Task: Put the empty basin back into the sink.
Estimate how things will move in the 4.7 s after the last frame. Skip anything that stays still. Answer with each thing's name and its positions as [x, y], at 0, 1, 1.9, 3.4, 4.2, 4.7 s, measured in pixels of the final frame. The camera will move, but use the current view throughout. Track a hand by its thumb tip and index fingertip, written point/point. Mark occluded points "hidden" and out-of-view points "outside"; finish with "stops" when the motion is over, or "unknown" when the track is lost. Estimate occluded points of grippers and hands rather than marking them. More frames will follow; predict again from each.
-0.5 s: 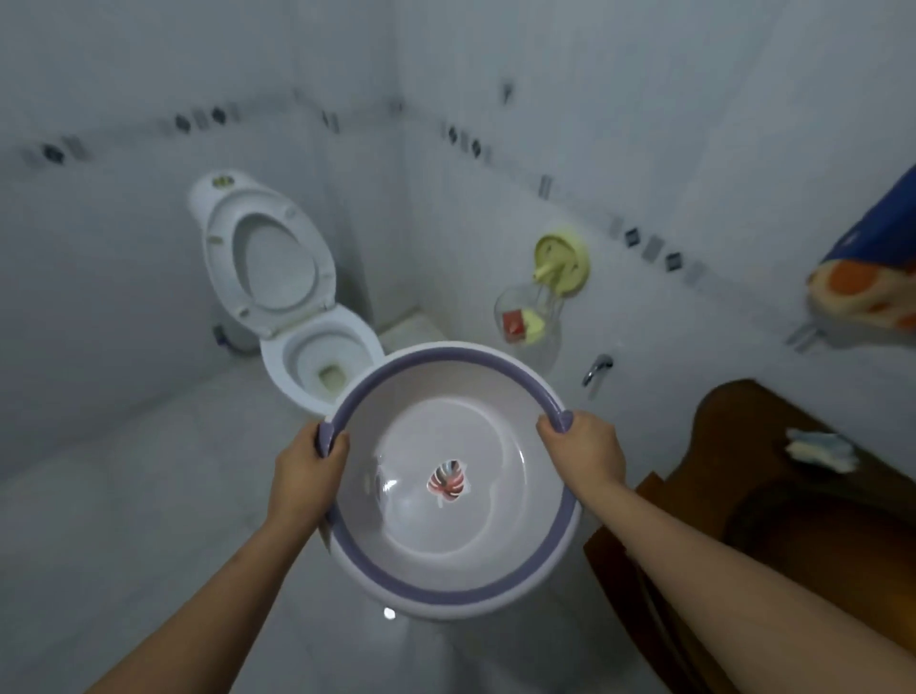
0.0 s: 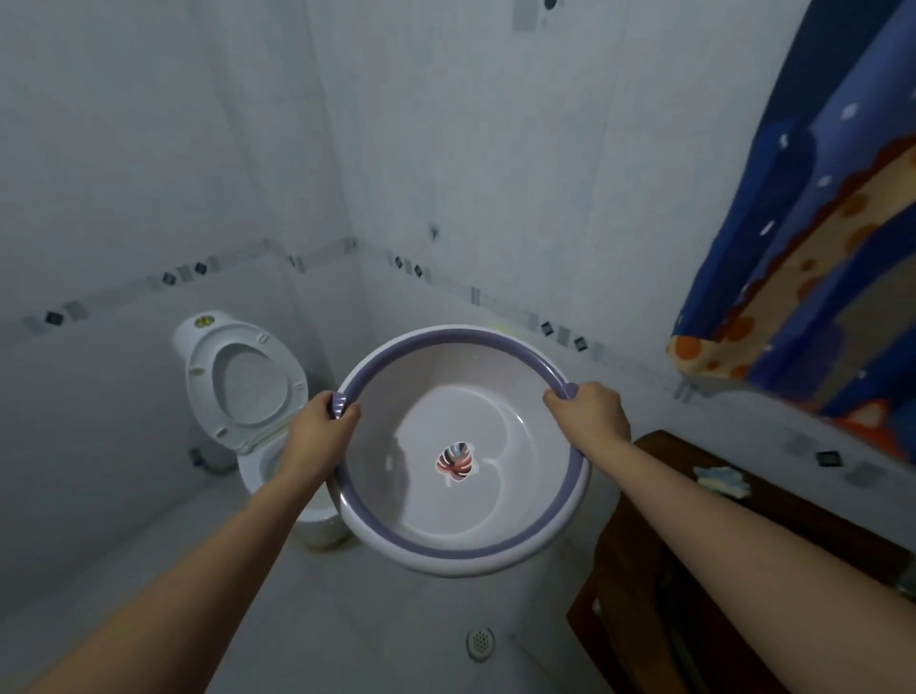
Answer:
white plastic basin with purple rim: [458, 451] [746, 503] [827, 623] [786, 654] [795, 646] [793, 644]
left hand: [354, 405]/[354, 414] [648, 411]/[635, 420] [733, 499]/[722, 504] [716, 550]/[704, 549] [719, 561]/[714, 558] [719, 565]/[709, 556]
right hand: [553, 391]/[561, 411] [908, 490]/outside outside outside outside outside

